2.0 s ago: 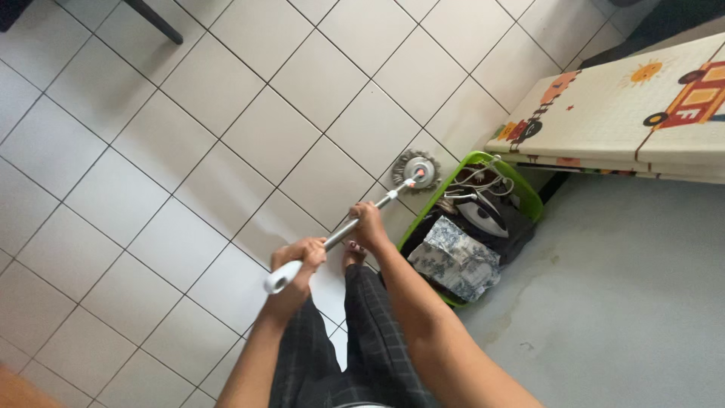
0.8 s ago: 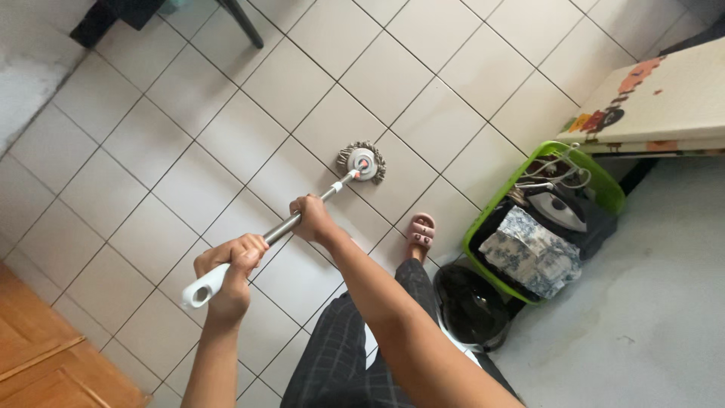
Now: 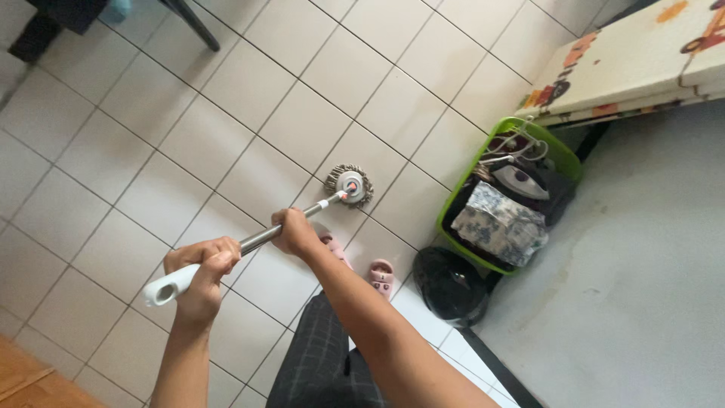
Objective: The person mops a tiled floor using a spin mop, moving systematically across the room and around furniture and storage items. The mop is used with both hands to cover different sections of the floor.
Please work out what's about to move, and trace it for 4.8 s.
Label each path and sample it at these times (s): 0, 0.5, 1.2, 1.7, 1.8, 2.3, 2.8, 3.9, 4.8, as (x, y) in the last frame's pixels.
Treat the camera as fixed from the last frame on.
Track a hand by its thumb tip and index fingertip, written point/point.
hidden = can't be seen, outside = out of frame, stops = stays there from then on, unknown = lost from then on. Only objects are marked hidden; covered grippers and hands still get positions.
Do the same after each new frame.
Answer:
spin mop with metal handle: (267, 235) (287, 300) (257, 323) (281, 289) (238, 297) (232, 264) (102, 330) (129, 173) outside
left hand: (230, 253)/(215, 280) (247, 337)/(244, 367) (212, 374)/(219, 396) (227, 324)/(228, 346) (174, 339)/(176, 364) (173, 306)/(177, 326) (14, 386)/outside (35, 195)/(44, 211) outside
right hand: (278, 233)/(283, 230) (296, 289)/(300, 288) (272, 305)/(275, 300) (297, 275)/(303, 274) (263, 284)/(264, 281) (260, 251)/(262, 250) (154, 311)/(152, 309) (179, 178)/(180, 175) (16, 191)/(31, 183)

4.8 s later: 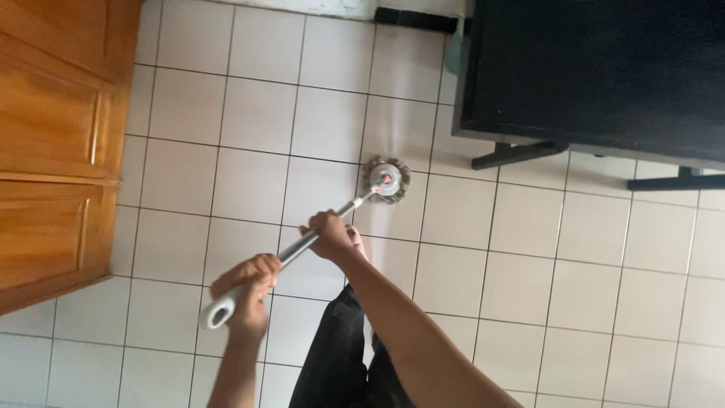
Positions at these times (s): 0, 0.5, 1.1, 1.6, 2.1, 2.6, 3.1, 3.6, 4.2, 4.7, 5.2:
spin mop with metal handle: (306, 241) (364, 205) (327, 127) (290, 50) (345, 32) outside outside outside outside (172, 38) (200, 72)
left hand: (262, 273)/(257, 292) (331, 205)/(325, 223) (292, 111)/(288, 127) (248, 16)/(246, 33) outside/(317, 14) outside outside outside outside outside/(79, 8) (120, 45)/(117, 51)
right hand: (301, 229)/(313, 233) (366, 203)/(372, 201) (335, 146)/(337, 139) (297, 80)/(297, 78) (348, 62)/(355, 58) (214, 15)/(220, 14) outside (249, 11)/(248, 5) (153, 2)/(150, 1) (216, 72)/(213, 73) (231, 102)/(229, 98)

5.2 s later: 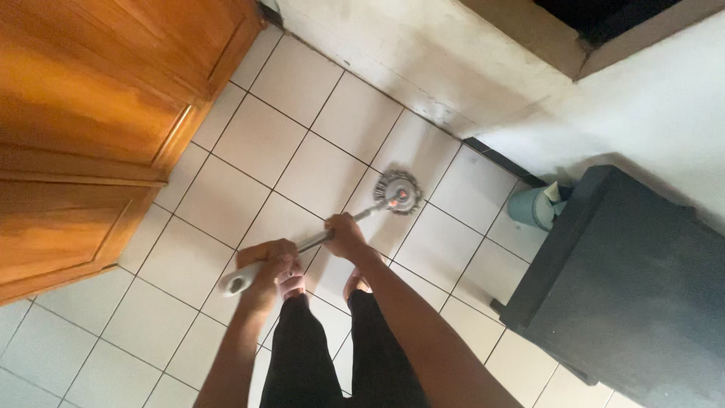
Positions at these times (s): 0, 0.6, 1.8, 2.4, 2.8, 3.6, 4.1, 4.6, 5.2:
spin mop with metal handle: (322, 238) (173, 257) (254, 352) (194, 390) (147, 402) outside outside outside outside
left hand: (284, 257)/(282, 267) (120, 298)/(112, 312) (186, 395)/outside outside outside outside outside outside outside
right hand: (325, 235)/(325, 230) (191, 247)/(197, 243) (275, 326)/(278, 327) (227, 354)/(228, 350) (190, 363)/(192, 360) (156, 373)/(160, 369) outside outside outside

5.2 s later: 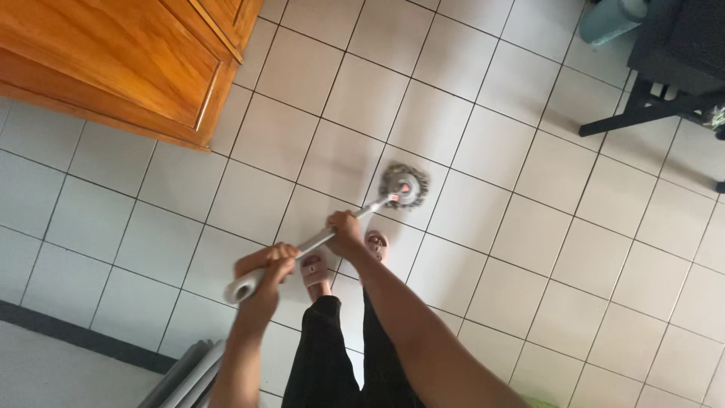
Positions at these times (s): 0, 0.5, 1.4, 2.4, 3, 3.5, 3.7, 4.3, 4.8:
spin mop with metal handle: (323, 237) (338, 249) (415, 226) (327, 224) (382, 249) (236, 273) (299, 299) (169, 333) (230, 375)
left hand: (289, 257)/(280, 279) (313, 280)/(298, 292) (409, 241)/(395, 250) (314, 242)/(296, 259) (361, 270)/(350, 281) (181, 319)/(160, 334) (253, 334)/(244, 347) (86, 391)/outside outside
right hand: (327, 230)/(328, 228) (342, 244)/(346, 240) (407, 223)/(412, 223) (328, 221)/(330, 218) (377, 247)/(382, 243) (251, 258)/(252, 254) (305, 286)/(313, 275) (198, 311)/(199, 309) (246, 343)/(258, 337)

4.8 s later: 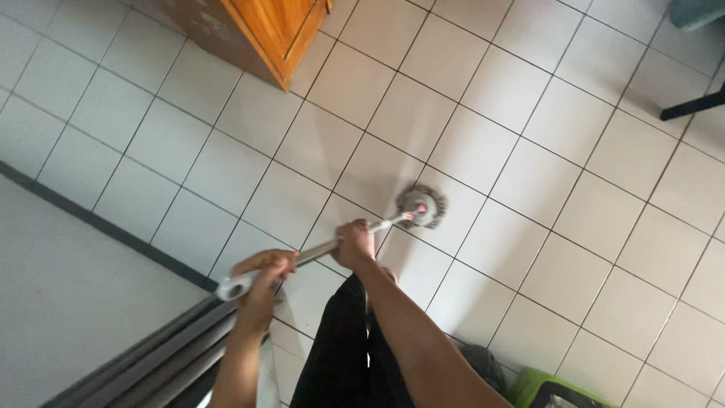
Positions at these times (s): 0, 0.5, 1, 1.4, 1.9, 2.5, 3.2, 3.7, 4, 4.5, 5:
spin mop with metal handle: (327, 247) (353, 301) (251, 337) (343, 361) (232, 349) (236, 369) outside outside outside outside outside
left hand: (282, 258)/(290, 267) (319, 329)/(309, 347) outside (302, 407)/outside outside outside outside outside outside outside outside
right hand: (327, 244)/(338, 242) (364, 289)/(365, 289) (269, 313)/(273, 306) (356, 336)/(358, 333) (256, 330)/(260, 322) (259, 338)/(263, 337) outside/(305, 397) outside outside outside outside

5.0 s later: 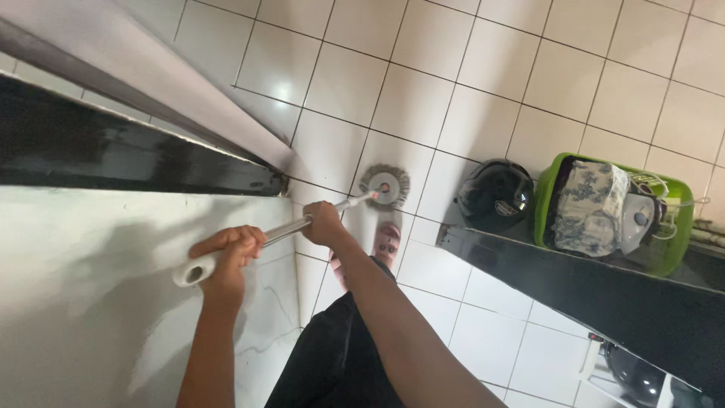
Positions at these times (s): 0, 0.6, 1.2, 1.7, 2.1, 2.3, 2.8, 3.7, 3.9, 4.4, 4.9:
spin mop with metal handle: (294, 227) (371, 277) (348, 323) outside (287, 379) outside (341, 385) outside outside outside outside
left hand: (248, 240)/(236, 266) (347, 310)/(350, 305) (323, 380)/(327, 387) outside outside outside outside outside outside outside outside
right hand: (304, 226)/(308, 220) (372, 268)/(377, 265) (354, 301)/(358, 300) (265, 403)/(268, 401) (296, 346)/(298, 343) (270, 396)/(272, 391) (353, 349)/(355, 345) (305, 380)/(309, 379) (334, 383)/(337, 382) (422, 389)/(427, 387) (499, 402)/(500, 398)

